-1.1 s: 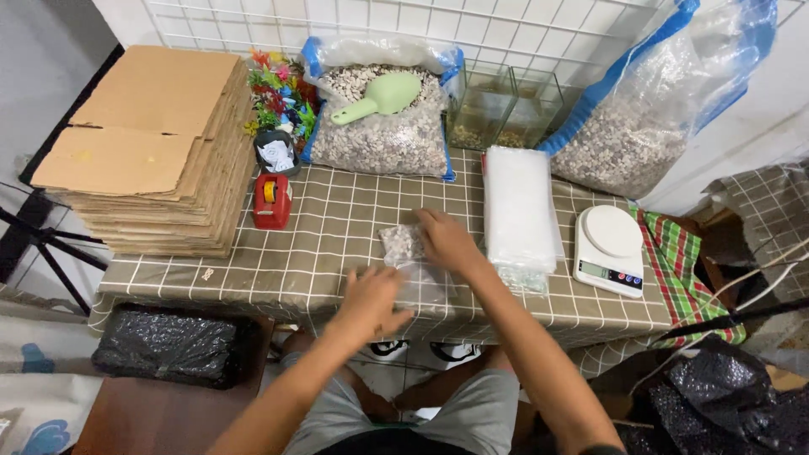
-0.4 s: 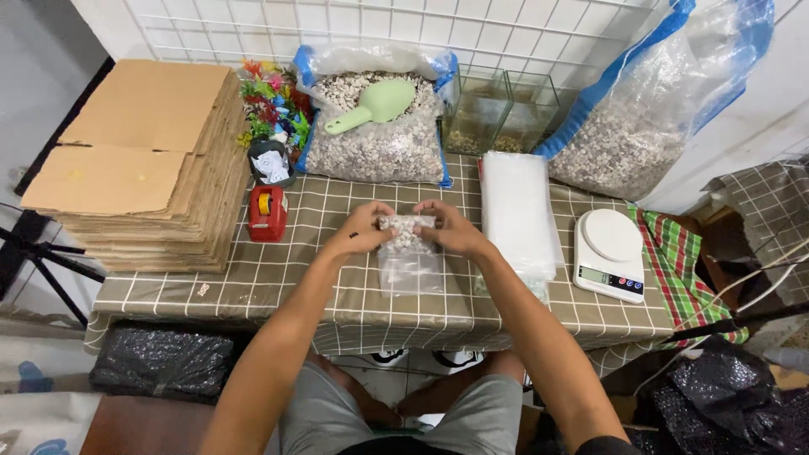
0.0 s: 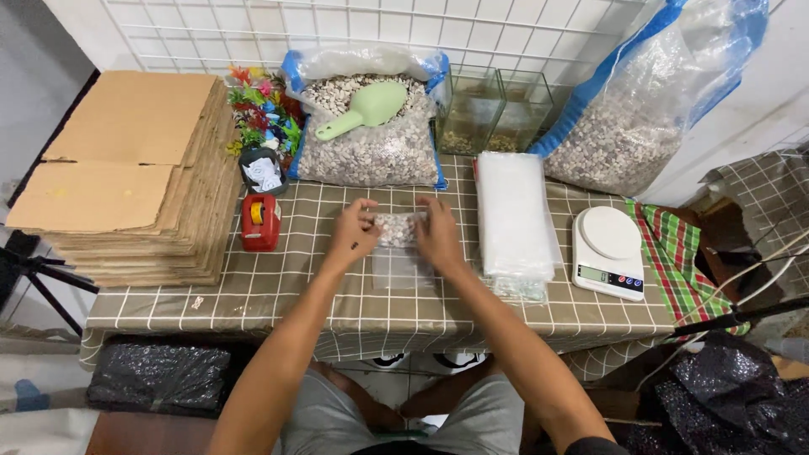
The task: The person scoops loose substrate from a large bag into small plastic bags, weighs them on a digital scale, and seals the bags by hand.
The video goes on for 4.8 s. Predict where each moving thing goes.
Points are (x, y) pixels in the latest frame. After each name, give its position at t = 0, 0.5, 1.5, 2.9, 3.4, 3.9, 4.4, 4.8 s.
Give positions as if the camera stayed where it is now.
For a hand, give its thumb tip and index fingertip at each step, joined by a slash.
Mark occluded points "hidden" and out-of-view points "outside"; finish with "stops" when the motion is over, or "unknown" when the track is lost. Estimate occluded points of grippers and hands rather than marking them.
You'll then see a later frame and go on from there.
small clear plastic bag of gravel: (396, 235) (400, 233) (399, 233) (402, 235) (398, 237) (405, 245) (406, 268) (408, 271)
left hand: (381, 229)/(378, 205) (378, 254)/(377, 233) (380, 244)/(377, 227) (395, 251)/(388, 214) (398, 257)/(392, 225) (413, 319)/(401, 281) (396, 330)/(399, 319) (395, 331)/(395, 327)
right hand: (417, 220)/(417, 199) (421, 254)/(425, 244) (424, 255)/(423, 247) (408, 259)/(407, 221) (413, 252)/(405, 220) (416, 316)/(414, 279) (425, 336)/(420, 316) (433, 335)/(424, 321)

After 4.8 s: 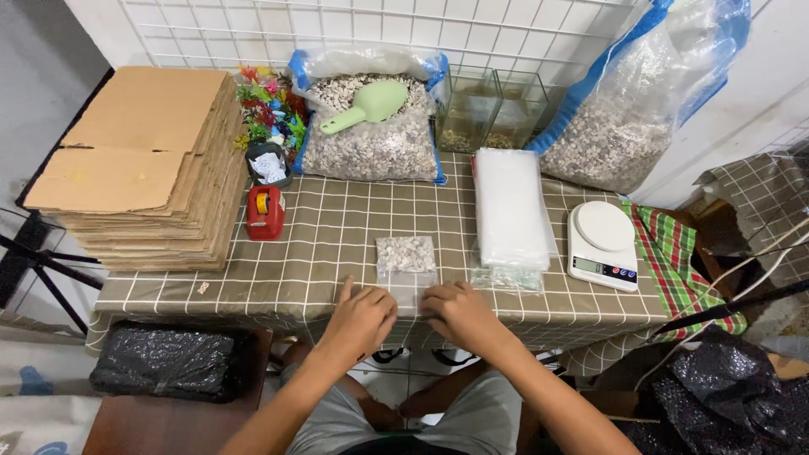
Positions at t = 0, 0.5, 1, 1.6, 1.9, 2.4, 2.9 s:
small clear plastic bag of gravel: (406, 260) (405, 260) (407, 255) (406, 251) (404, 199) (400, 221) (399, 231)
left hand: (393, 317)/(392, 314) (383, 297)/(390, 294) (378, 243)/(382, 238) (375, 239)/(382, 239) (378, 211)/(384, 210) (393, 231)/(396, 201) (405, 235)/(395, 210)
right hand: (429, 323)/(421, 309) (442, 289)/(433, 283) (430, 239)/(426, 229) (426, 231)/(425, 233) (432, 208)/(429, 208) (406, 231)/(402, 204) (403, 241)/(400, 210)

